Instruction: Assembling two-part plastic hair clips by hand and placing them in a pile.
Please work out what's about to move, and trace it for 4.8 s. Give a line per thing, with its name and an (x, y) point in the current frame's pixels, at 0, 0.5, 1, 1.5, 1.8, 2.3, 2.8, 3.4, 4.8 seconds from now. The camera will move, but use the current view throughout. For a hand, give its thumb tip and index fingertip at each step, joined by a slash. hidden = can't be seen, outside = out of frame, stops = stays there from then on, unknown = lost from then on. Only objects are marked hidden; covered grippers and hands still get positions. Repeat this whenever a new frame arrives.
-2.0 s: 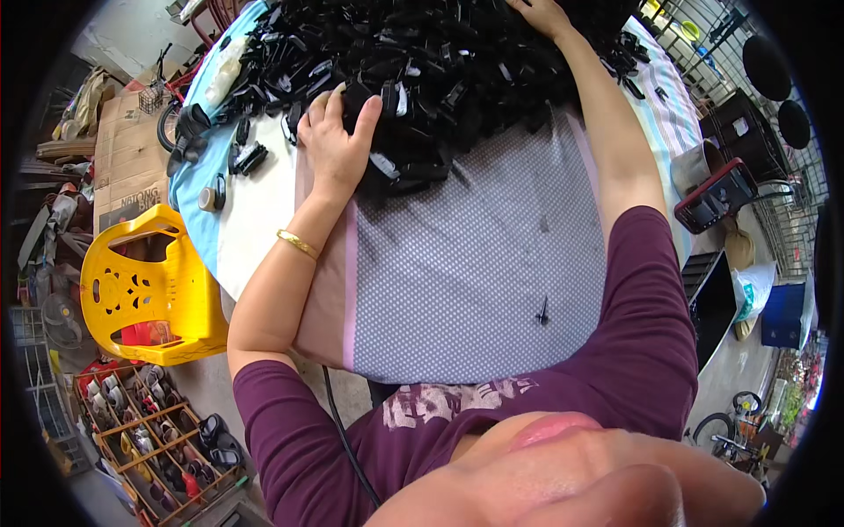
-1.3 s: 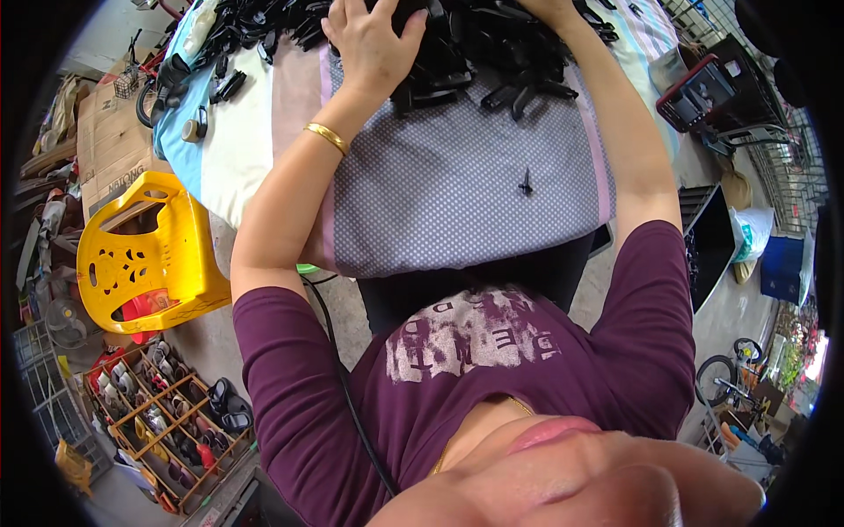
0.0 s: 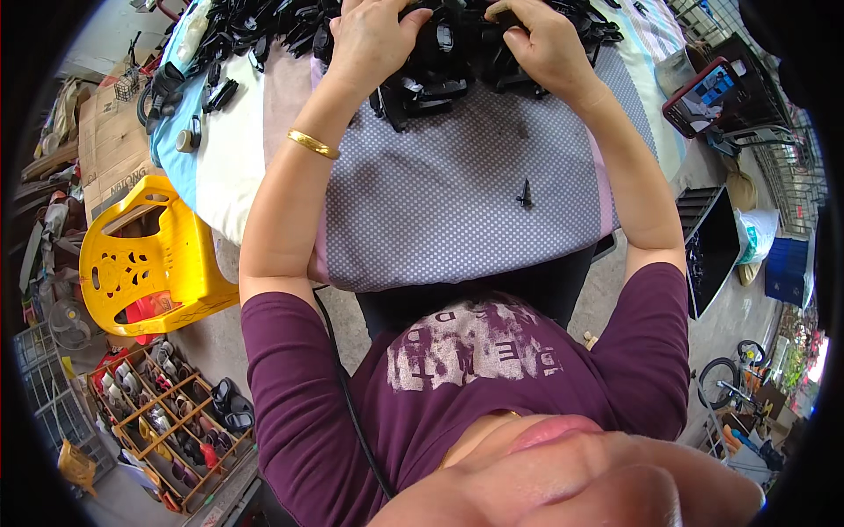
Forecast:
black plastic hair clip: hidden hidden (467, 38) (461, 38) (466, 53) (501, 155) (500, 190) stops
black plastic hair clip: hidden hidden hidden hidden hidden hidden (458, 74) (456, 50) (467, 55)
left hand: (416, 18)/(404, 0) (460, 52)/(465, 33) (439, 52)/(448, 29) (439, 39)/(449, 16) (442, 57)/(464, 38) (513, 177)/(514, 137) (463, 80)/(460, 55) (423, 43)/(446, 32) (437, 45)/(457, 31)
right hand: (507, 26)/(489, 6) (528, 39)/(500, 4) (479, 42)/(477, 41) (476, 42)/(474, 47) (452, 80)/(453, 64) (498, 39)/(494, 19) (492, 31)/(482, 9) (490, 25)/(468, 24) (456, 84)/(456, 58)

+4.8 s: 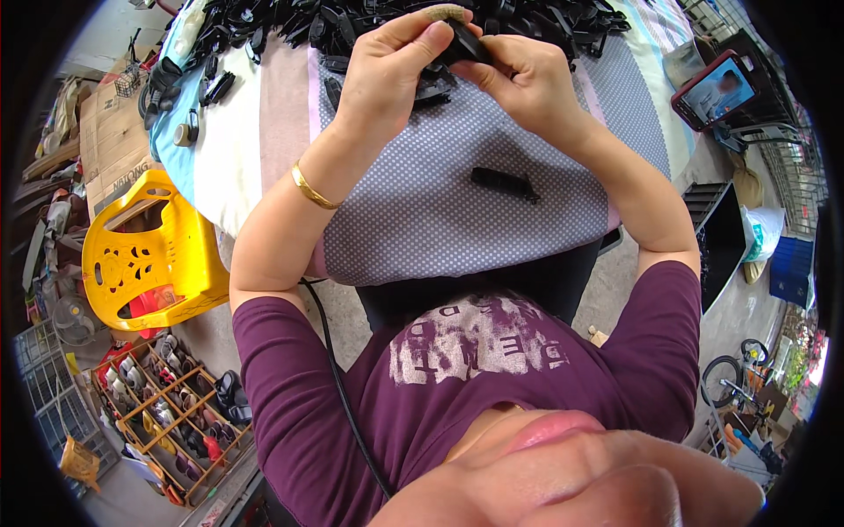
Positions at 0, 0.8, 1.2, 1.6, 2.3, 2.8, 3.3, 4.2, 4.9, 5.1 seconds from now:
black plastic hair clip: (466, 42) (502, 121) (500, 163) stops
black plastic hair clip: hidden hidden (438, 94) (452, 46) (458, 36) (469, 47) (462, 173) stops
left hand: (434, 32)/(454, 17) (498, 133)/(507, 96) (436, 106)/(433, 79) (447, 71)/(440, 41) (441, 49)/(442, 17) (432, 40)/(446, 15) (445, 105)/(464, 85) (451, 45)/(454, 20) (439, 38)/(445, 10) (450, 43)/(467, 19)
right hand: (454, 73)/(454, 46) (501, 47)/(492, 14) (503, 22)/(490, 14) (475, 38)/(457, 33) (471, 43)/(464, 36) (455, 76)/(454, 57) (516, 78)/(518, 57) (474, 63)/(457, 19) (460, 60)/(463, 26) (457, 79)/(456, 50)

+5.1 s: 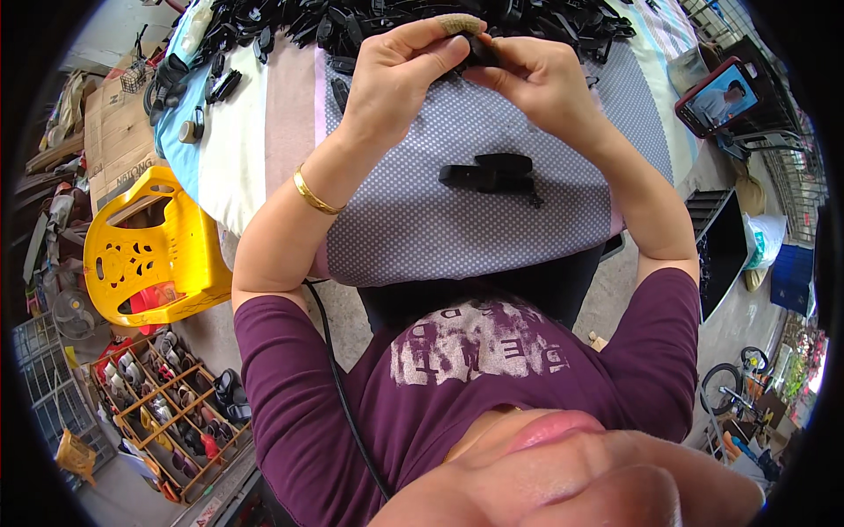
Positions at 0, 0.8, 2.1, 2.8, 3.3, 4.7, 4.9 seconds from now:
black plastic hair clip: (477, 50) (494, 157) stops
black plastic hair clip: hidden hidden (464, 39) (474, 50) (472, 134) stops
black plastic hair clip: hidden hidden hidden hidden (450, 87) (476, 42) (471, 55)
left hand: (456, 46)/(473, 23) (428, 76)/(429, 65) (444, 33)/(458, 18) (455, 36)/(474, 20) (443, 93)/(449, 66) (446, 45)/(452, 10) (457, 55)/(470, 23)
right hand: (462, 82)/(462, 54) (523, 69)/(521, 53) (473, 60)/(475, 28) (467, 90)/(470, 72) (543, 91)/(536, 71) (465, 67)/(467, 37) (472, 84)/(463, 57)

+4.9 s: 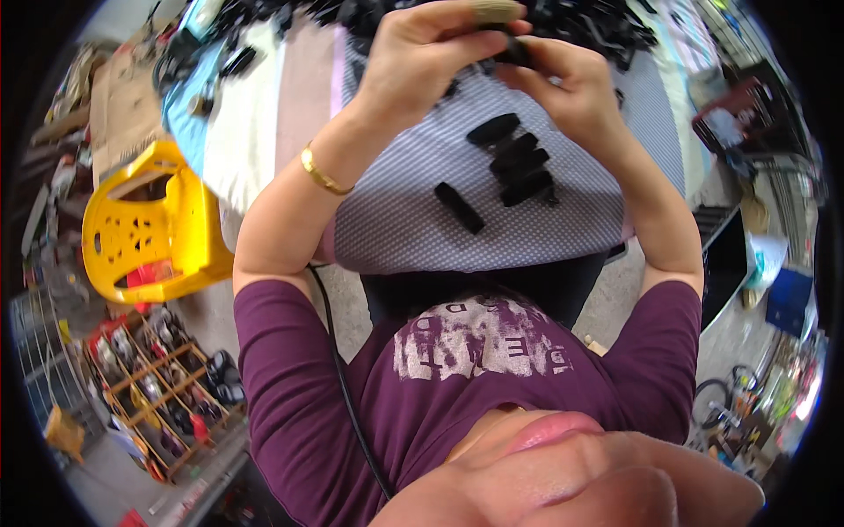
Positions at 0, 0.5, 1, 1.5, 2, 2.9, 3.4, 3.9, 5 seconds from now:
black plastic hair clip: (508, 47) (487, 133) (462, 174) stops
black plastic hair clip: hidden hidden (433, 85) (488, 37) (495, 42) (492, 141) stops
black plastic hair clip: hidden hidden hidden hidden hidden hidden (456, 50) (488, 36) (489, 27)
left hand: (485, 47)/(503, 16) (529, 120)/(538, 85) (441, 78)/(445, 59) (468, 31)/(477, 13) (474, 39)/(482, 23) (496, 97)/(491, 74) (447, 55)/(452, 32) (460, 28)/(475, 25) (475, 32)/(485, 12)
right hand: (497, 77)/(490, 50) (609, 109)/(619, 91) (526, 53)/(520, 21) (502, 58)/(499, 32) (490, 62)/(500, 35) (490, 67)/(474, 55) (526, 35)/(522, 3) (533, 32)/(509, 25) (506, 45)/(497, 27)

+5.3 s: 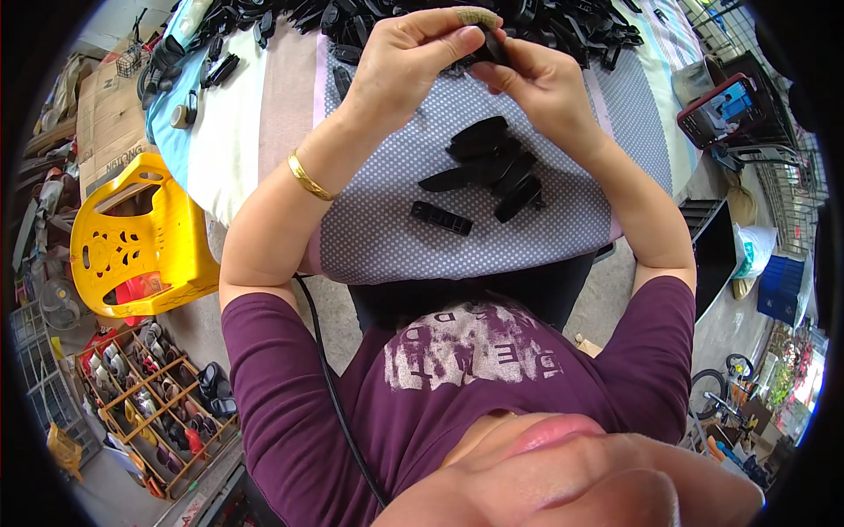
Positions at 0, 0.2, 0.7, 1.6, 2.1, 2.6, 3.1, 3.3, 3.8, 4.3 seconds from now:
black plastic hair clip: (488, 43) (489, 48) (436, 103) stops
black plastic hair clip: hidden hidden hidden hidden (472, 46) (480, 41) (487, 39) (482, 41) (490, 48) (477, 170)
left hand: (464, 40)/(482, 26) (463, 43)/(480, 32) (394, 114)/(423, 79) (440, 49)/(443, 32) (464, 63)/(460, 19) (460, 53)/(452, 10) (461, 48)/(454, 9) (450, 39)/(447, 3) (456, 59)/(484, 33) (482, 111)/(492, 81)
right hand: (469, 76)/(464, 50) (471, 75)/(469, 47) (490, 62)/(494, 33) (536, 33)/(521, 5) (501, 40)/(489, 21) (494, 46)/(488, 17) (483, 56)/(484, 29) (481, 48)/(483, 25) (472, 78)/(476, 53) (478, 73)/(463, 47)

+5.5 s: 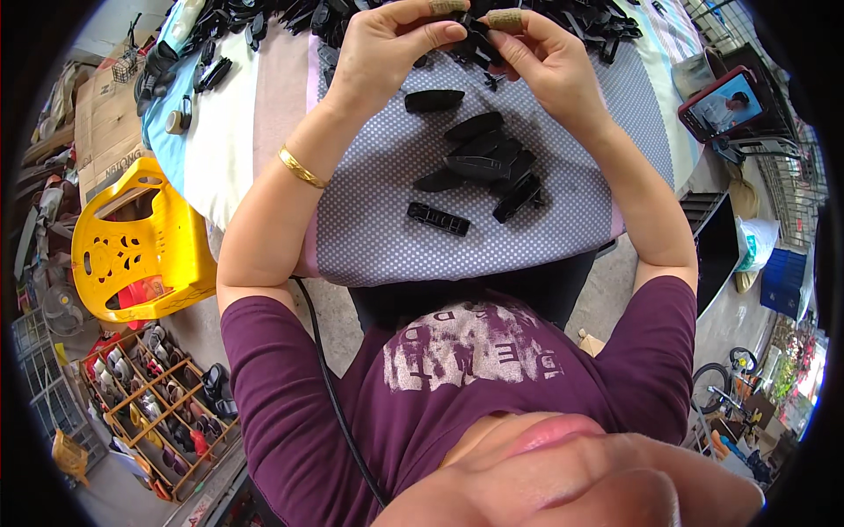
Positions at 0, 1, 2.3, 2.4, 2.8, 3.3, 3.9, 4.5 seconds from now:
black plastic hair clip: (476, 36) (480, 47) (530, 186) stops
black plastic hair clip: hidden hidden (458, 49) (452, 36) (467, 23) (467, 28) (479, 34) (475, 33)
left hand: (445, 35)/(450, 10) (453, 48)/(470, 25) (460, 59)/(461, 29) (454, 50)/(452, 24) (454, 41)/outside (450, 44)/outside (450, 36)/(469, 20) (449, 34)/(463, 16)
right hand: (487, 42)/(476, 29) (470, 77)/(464, 51) (513, 1)/outside outside (472, 31)/(465, 5) (482, 42)/(474, 22) (465, 70)/(463, 46) (489, 46)/(498, 35)

